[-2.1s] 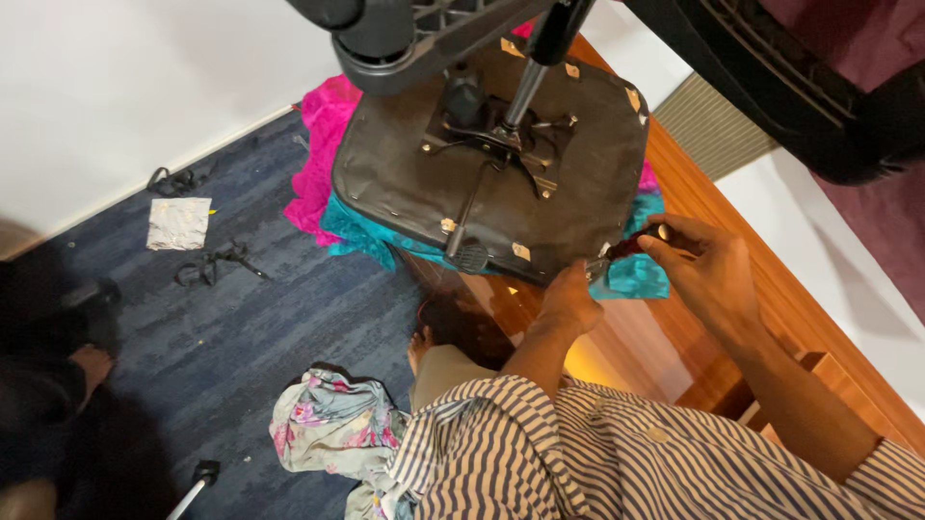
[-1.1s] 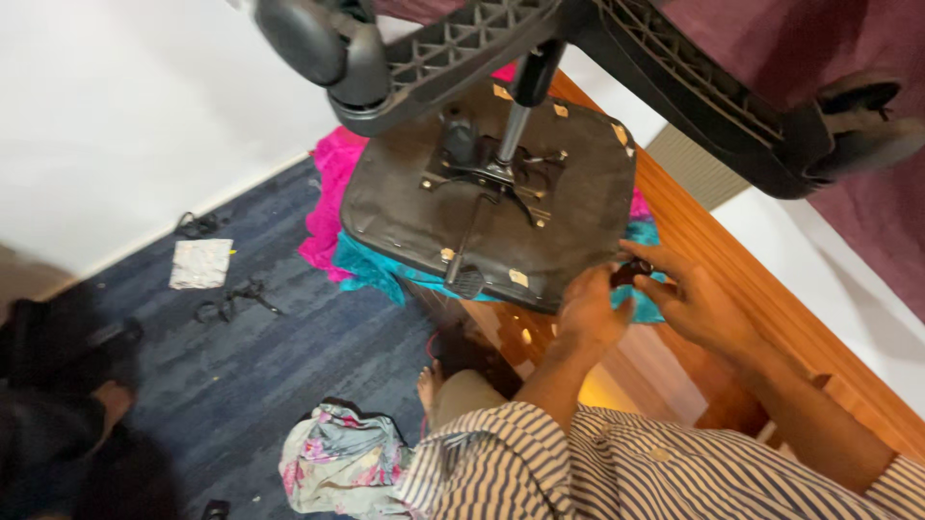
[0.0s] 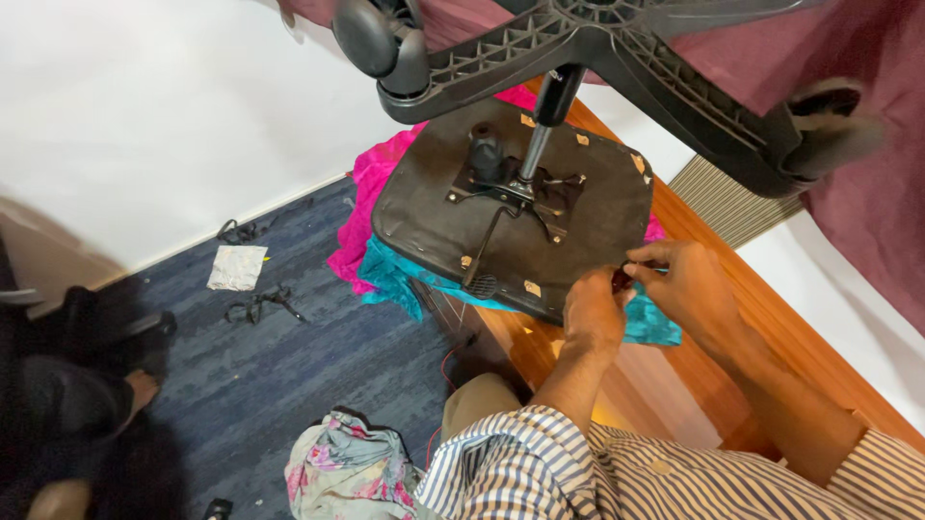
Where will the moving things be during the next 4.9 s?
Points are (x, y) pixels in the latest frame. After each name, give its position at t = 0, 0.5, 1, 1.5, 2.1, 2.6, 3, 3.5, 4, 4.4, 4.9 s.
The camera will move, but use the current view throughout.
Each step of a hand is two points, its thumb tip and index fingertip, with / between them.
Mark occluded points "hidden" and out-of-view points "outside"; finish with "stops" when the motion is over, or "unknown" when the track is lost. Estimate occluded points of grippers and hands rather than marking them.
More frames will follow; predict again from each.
screwdriver with dark red handle: (623, 279) (615, 281) (605, 267) (602, 270) (610, 277) (609, 270) (614, 272) (608, 277) (604, 268) (600, 264) (530, 235)
left hand: (629, 290)/(623, 277) (629, 282)/(617, 267) (613, 273)/(612, 257) (617, 278)/(610, 264) (618, 291)/(613, 274) (614, 288)/(607, 267) (624, 286)/(621, 270) (617, 287)/(618, 273) (614, 286)/(618, 262) (607, 276)/(608, 267) (528, 284)/(516, 258)
right hand: (631, 269)/(634, 253) (611, 268)/(619, 262) (614, 265)/(611, 245) (607, 255)/(635, 271) (619, 263)/(631, 255) (610, 271)/(610, 249) (623, 273)/(599, 248) (605, 266)/(601, 254) (611, 268)/(616, 259) (600, 264)/(591, 243) (543, 235)/(547, 215)

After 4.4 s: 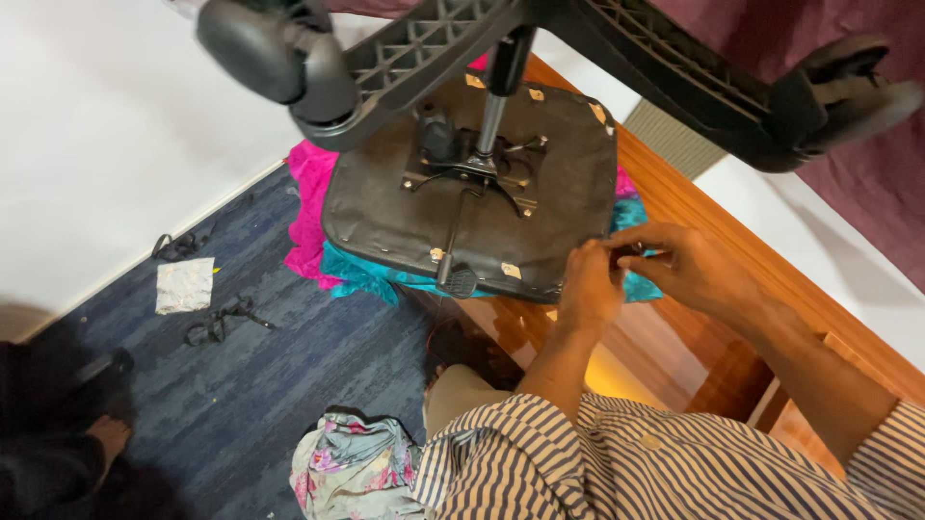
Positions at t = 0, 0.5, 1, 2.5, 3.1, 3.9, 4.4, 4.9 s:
screwdriver with dark red handle: (619, 256) (544, 240) (549, 251) (539, 236) (559, 241) (551, 244) (543, 242) (542, 239)
left hand: (621, 262)/(621, 252) (533, 277)/(515, 250) (534, 289)/(524, 264) (560, 248)/(544, 232) (570, 250)/(559, 238) (560, 260)/(555, 238) (555, 252)/(553, 232) (550, 250)/(553, 222)
right hand: (627, 263)/(612, 239) (560, 239)/(560, 214) (556, 247)/(557, 223) (543, 243)/(529, 225) (551, 230)/(576, 218) (564, 242)/(553, 220) (541, 240)/(534, 218) (537, 237)/(543, 209)

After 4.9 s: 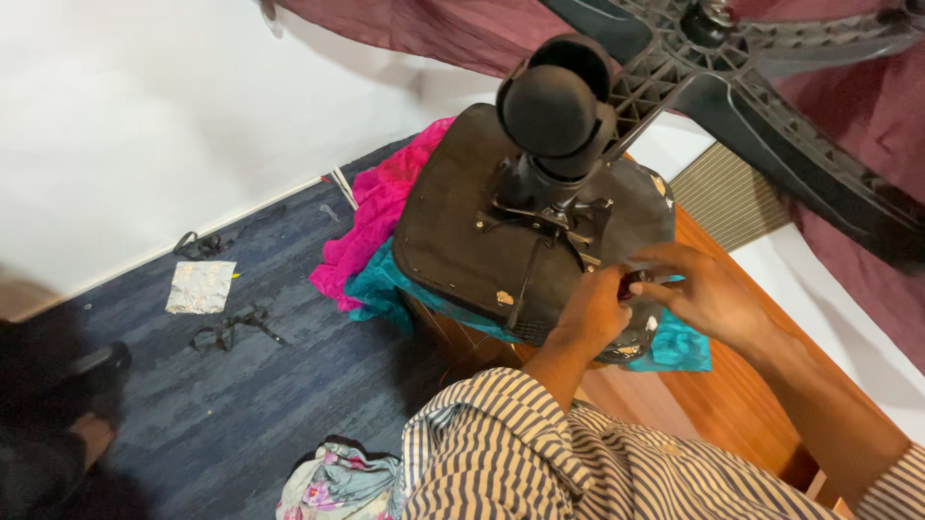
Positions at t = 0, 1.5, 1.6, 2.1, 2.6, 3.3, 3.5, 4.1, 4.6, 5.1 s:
left hand: (628, 299)/(633, 273) (631, 306)/(611, 282) (634, 303)/(620, 282) (632, 302)/(614, 276) (629, 303)/(619, 279) stops
right hand: (630, 285)/(632, 260) (629, 281)/(627, 270) (627, 281)/(610, 265) (625, 281)/(609, 263) (643, 290)/(616, 271) (627, 276)/(627, 270) (630, 285)/(615, 270) (626, 279)/(633, 278) (616, 286)/(618, 276) (621, 293)/(609, 272)

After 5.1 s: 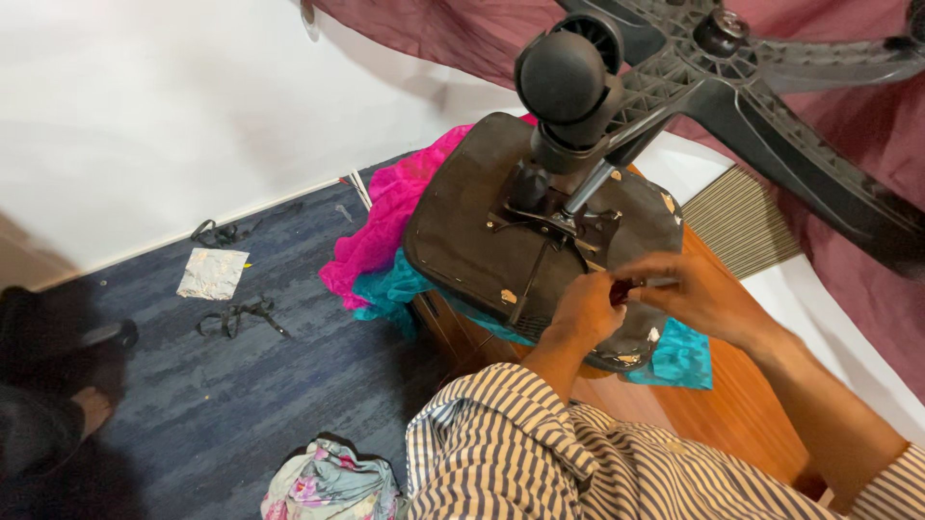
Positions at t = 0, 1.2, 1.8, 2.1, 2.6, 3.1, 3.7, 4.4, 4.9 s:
right hand: (621, 288)/(610, 270) (615, 286)/(608, 272) (618, 288)/(613, 274) (617, 289)/(607, 268) (615, 284)/(605, 267) (621, 267)/(620, 267) (618, 293)/(608, 266) (626, 290)/(621, 281) (619, 283)/(634, 279)

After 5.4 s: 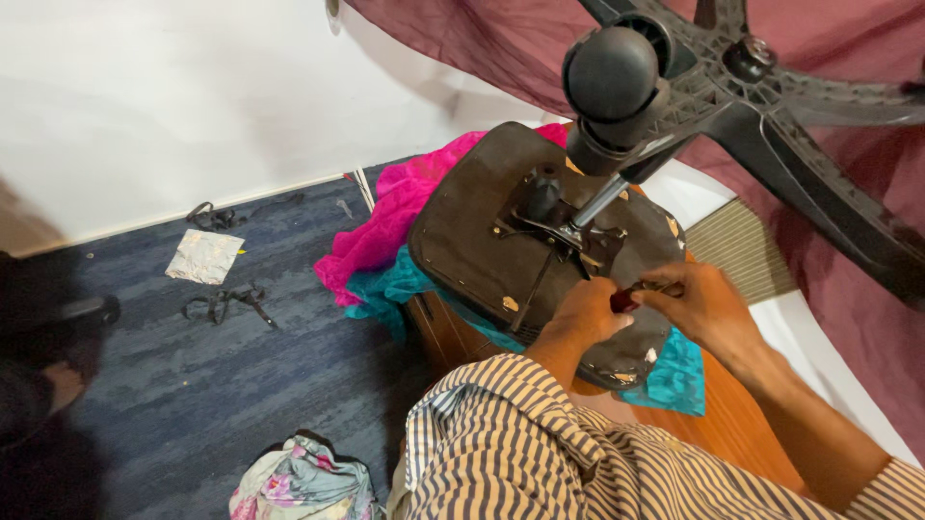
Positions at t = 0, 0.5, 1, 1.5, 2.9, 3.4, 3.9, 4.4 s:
right hand: (639, 295)/(640, 277) (643, 290)/(647, 280) (642, 297)/(630, 287) (631, 285)/(625, 279) (631, 292)/(647, 294) (638, 294)/(644, 286) (631, 287)/(623, 275) (641, 304)/(623, 285)

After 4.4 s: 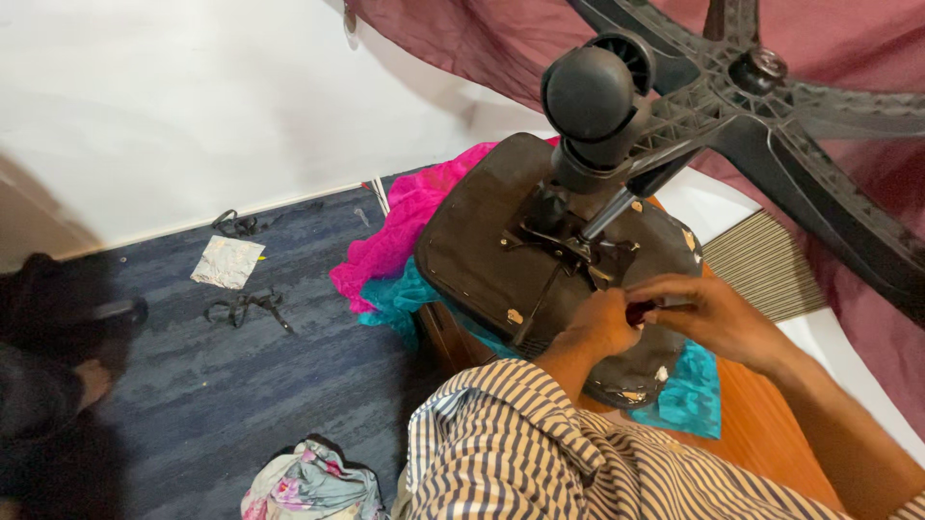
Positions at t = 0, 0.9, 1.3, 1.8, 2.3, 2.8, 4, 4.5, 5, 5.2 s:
screwdriver with dark red handle: (636, 311) (627, 313) (629, 313) (622, 310) (625, 311) (623, 308) (630, 310) (643, 290) (635, 223) (634, 226)
left hand: (642, 327)/(627, 307) (637, 325)/(634, 309) (634, 329)/(629, 312) (629, 322)/(626, 311) (630, 327)/(622, 314) (625, 325)/(616, 311) (631, 340)/(629, 306) (542, 269)/(526, 240) (562, 281)/(548, 255) (585, 272)/(571, 247)
right hand: (644, 315)/(628, 295) (631, 308)/(626, 295) (630, 301)/(630, 290) (626, 302)/(626, 291) (629, 304)/(620, 283) (629, 307)/(615, 287) (623, 322)/(615, 297) (619, 286)/(611, 277) (619, 214)/(616, 212) (611, 224)/(607, 216)

